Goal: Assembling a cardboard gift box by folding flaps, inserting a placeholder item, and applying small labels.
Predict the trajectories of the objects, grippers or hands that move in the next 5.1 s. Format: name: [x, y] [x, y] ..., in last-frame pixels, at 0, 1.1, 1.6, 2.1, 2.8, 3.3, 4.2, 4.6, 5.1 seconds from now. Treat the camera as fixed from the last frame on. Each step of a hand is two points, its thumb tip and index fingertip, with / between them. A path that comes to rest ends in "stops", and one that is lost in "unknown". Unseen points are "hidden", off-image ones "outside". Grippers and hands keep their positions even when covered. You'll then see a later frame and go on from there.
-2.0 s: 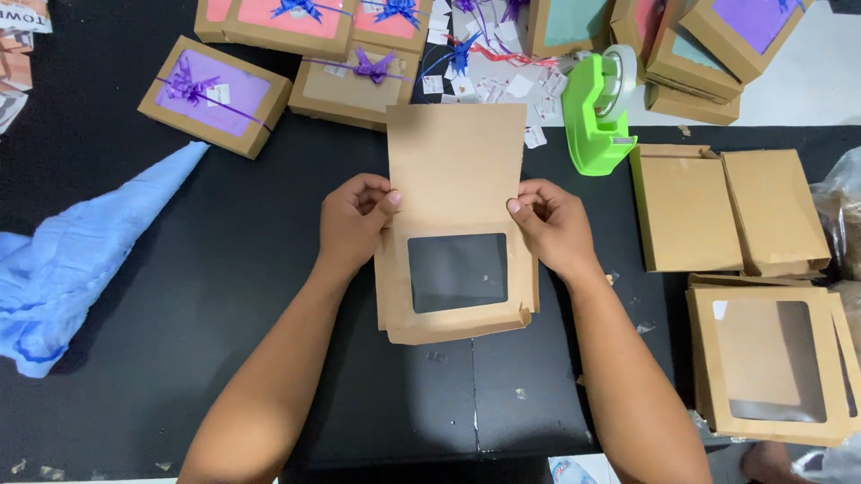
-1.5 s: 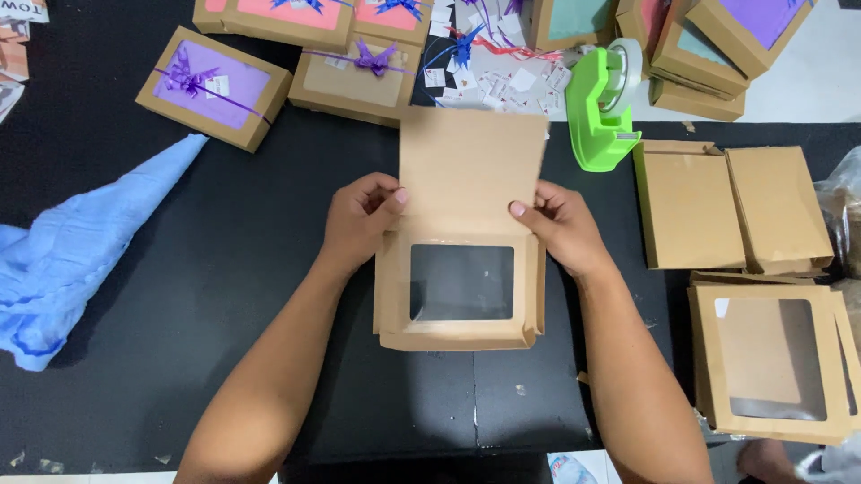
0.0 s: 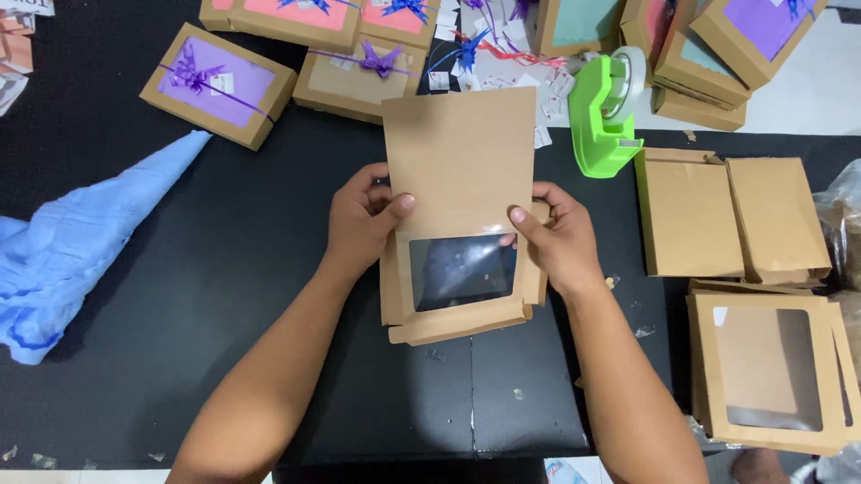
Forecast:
brown cardboard window box with hinged flap: [460, 222] [466, 258] [459, 265] [455, 275] [444, 282] [446, 284] [451, 280] [452, 270] [449, 265]
left hand: [413, 198]/[403, 172] [408, 209]/[422, 202] [416, 212]/[422, 200] [430, 229]/[426, 230] [433, 228]/[423, 234] [431, 232]/[424, 240] [421, 216]/[424, 214] [418, 208]/[420, 197] [404, 193]/[403, 174]
right hand: [513, 210]/[512, 196] [523, 206]/[516, 204] [505, 219]/[504, 200] [493, 223]/[484, 214] [482, 225]/[481, 228] [448, 227]/[446, 229] [506, 226]/[509, 227] [510, 225]/[508, 219] [521, 242]/[502, 218]

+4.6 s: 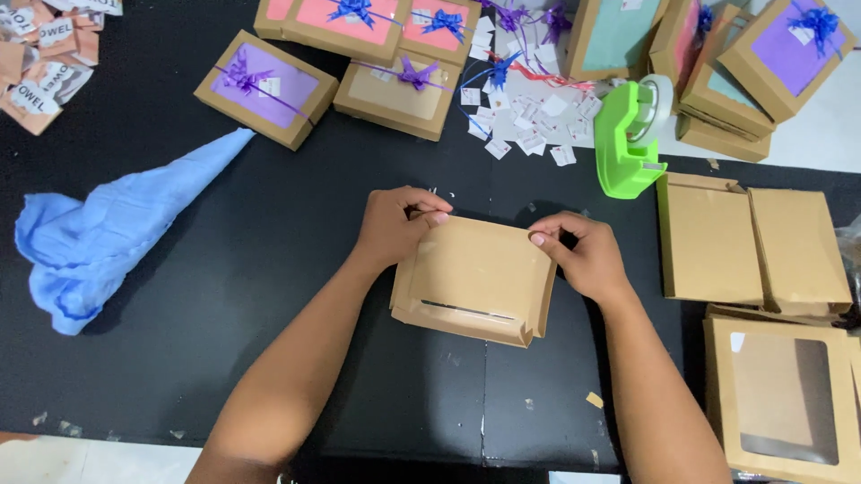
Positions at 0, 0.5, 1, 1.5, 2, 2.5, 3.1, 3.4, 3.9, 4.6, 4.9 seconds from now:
brown cardboard window box with hinged flap: [475, 277] [473, 271] [476, 267] [505, 232] [502, 232] [493, 229] [482, 248] [485, 239] [484, 257] [487, 234] [484, 232]
left hand: [447, 214]/[449, 204] [435, 199]/[434, 181] [426, 189]/[433, 180] [447, 212]/[443, 185] [450, 210]/[448, 214] [437, 204]/[425, 204] [424, 200]/[415, 199] [427, 199]/[411, 202] [439, 201]/[429, 191] [436, 197]/[430, 215] [431, 190]/[425, 219]
right hand: [534, 237]/[532, 231] [544, 255]/[528, 229] [544, 243]/[534, 225] [574, 218]/[566, 223] [569, 218]/[559, 223] [569, 217]/[557, 215] [555, 233]/[558, 203] [556, 232]/[555, 203] [550, 229]/[546, 214] [553, 240]/[547, 221] [556, 252]/[544, 215]

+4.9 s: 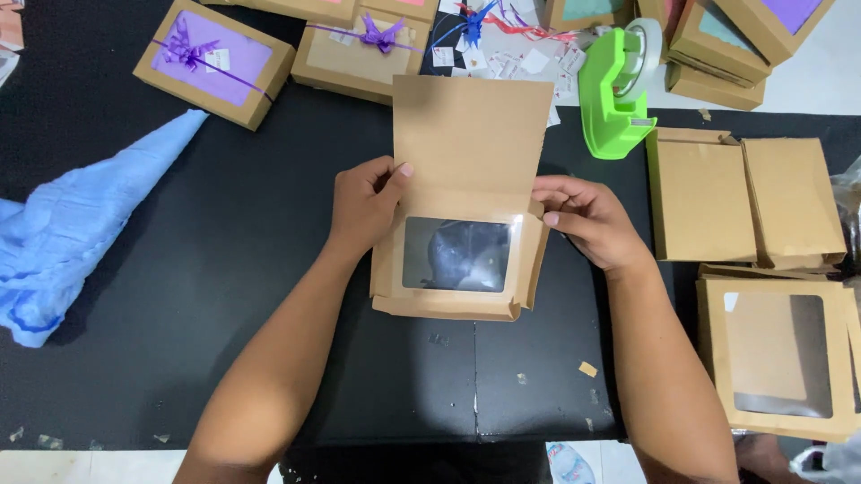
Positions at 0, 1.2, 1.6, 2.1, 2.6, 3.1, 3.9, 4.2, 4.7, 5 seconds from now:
brown cardboard window box with hinged flap: [463, 206] [464, 215] [471, 219] [461, 221] [464, 224] [463, 212] [463, 205] [467, 193] [468, 208] [462, 253]
left hand: [403, 164]/[399, 196] [411, 168]/[407, 200] [417, 175]/[412, 204] [410, 175]/[407, 201] [428, 206]/[421, 196] [421, 198]/[416, 180] [411, 182]/[405, 172] [406, 176]/[403, 170] [421, 197]/[419, 172] [420, 204]/[431, 198]
right hand: [539, 223]/[525, 184] [512, 216]/[517, 215] [508, 206]/[519, 213] [511, 242]/[522, 234] [520, 237]/[520, 212] [509, 218]/[506, 186] [511, 216]/[521, 207] [537, 190]/[529, 172] [537, 194]/[535, 173] [529, 220]/[519, 194]

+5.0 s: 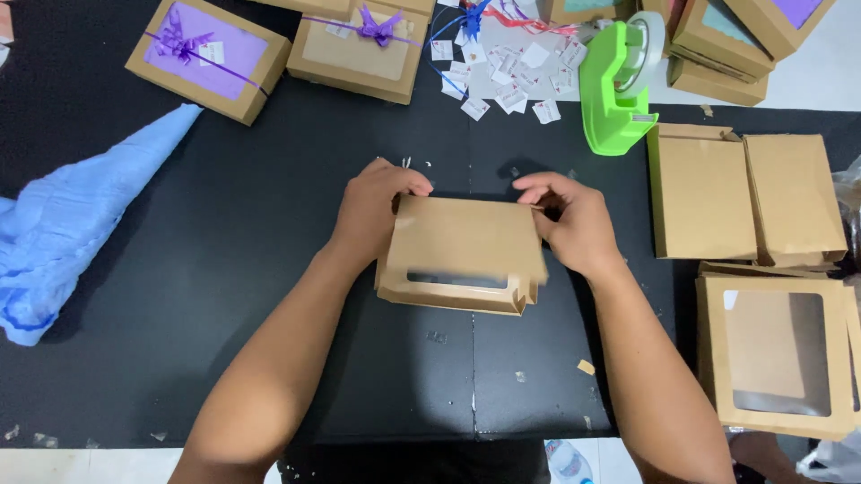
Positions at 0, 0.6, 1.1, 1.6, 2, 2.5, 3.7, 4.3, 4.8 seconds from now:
left hand: [418, 201]/[429, 195] [392, 214]/[428, 220] [418, 231]/[439, 227] [409, 232]/[430, 213] [415, 246]/[431, 215] [455, 258]/[443, 209] [438, 253]/[431, 202] [433, 244]/[430, 196] [423, 236]/[423, 191]
right hand: [528, 217]/[518, 191] [530, 215]/[511, 216] [491, 239]/[497, 230] [472, 248]/[479, 231] [476, 250]/[496, 222] [469, 254]/[478, 221] [502, 233]/[490, 227] [527, 234]/[496, 219] [532, 242]/[496, 221]

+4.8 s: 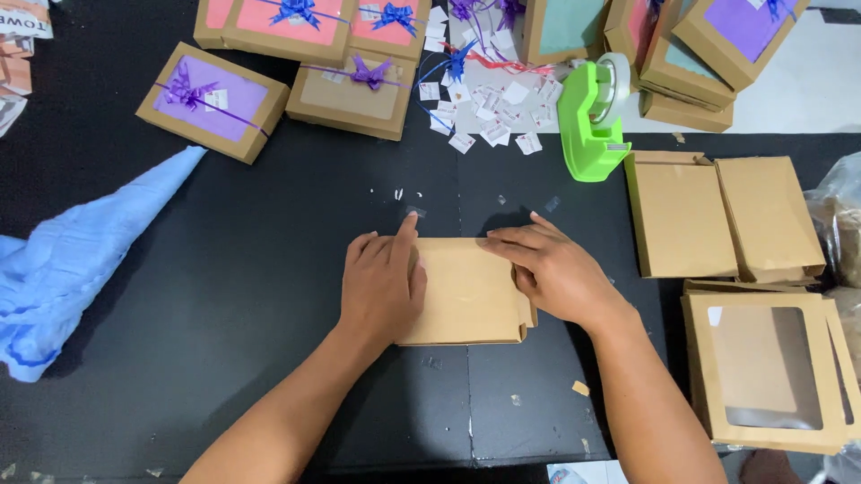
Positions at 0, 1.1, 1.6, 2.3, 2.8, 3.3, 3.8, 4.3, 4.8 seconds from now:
brown cardboard window box with hinged flap: [457, 289] [456, 291] [471, 271] [484, 238] stops
left hand: [417, 263]/[415, 220] [374, 260]/[404, 231] [410, 246]/[410, 240] [421, 211]/[425, 206] stops
right hand: [521, 265]/[485, 247] [521, 271]/[485, 243] [524, 236]/[522, 235] [543, 214]/[556, 197] [602, 190]/[596, 184] [621, 130]/[619, 138] [631, 150]/[622, 161] [620, 152]/[611, 166] [618, 153]/[611, 165]

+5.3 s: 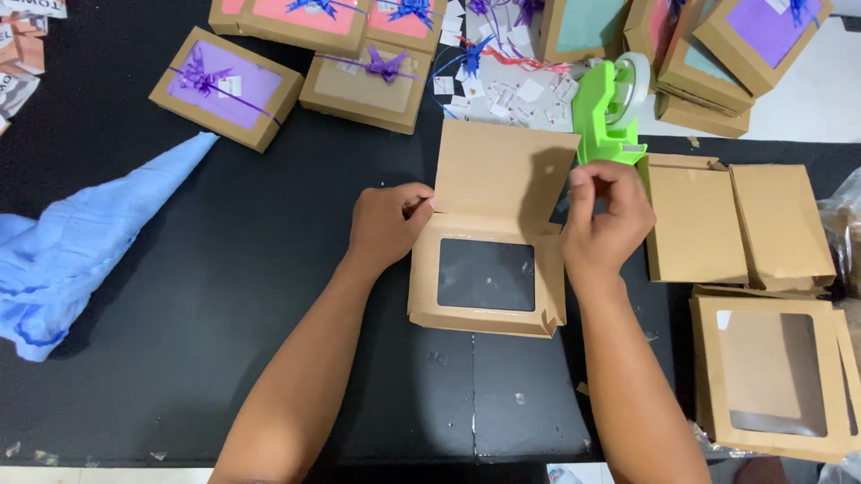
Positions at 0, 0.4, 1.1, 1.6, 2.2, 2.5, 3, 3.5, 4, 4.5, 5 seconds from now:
right hand: [582, 166]/[579, 174] [469, 221]/[468, 216] [459, 225]/[454, 220] [447, 219]/[442, 220] [450, 222]/[450, 201] [449, 215]/[439, 202] [450, 216]/[439, 208] [441, 214]/[438, 204] [446, 215]/[456, 190] [453, 213]/[476, 200] [474, 219]/[498, 206]

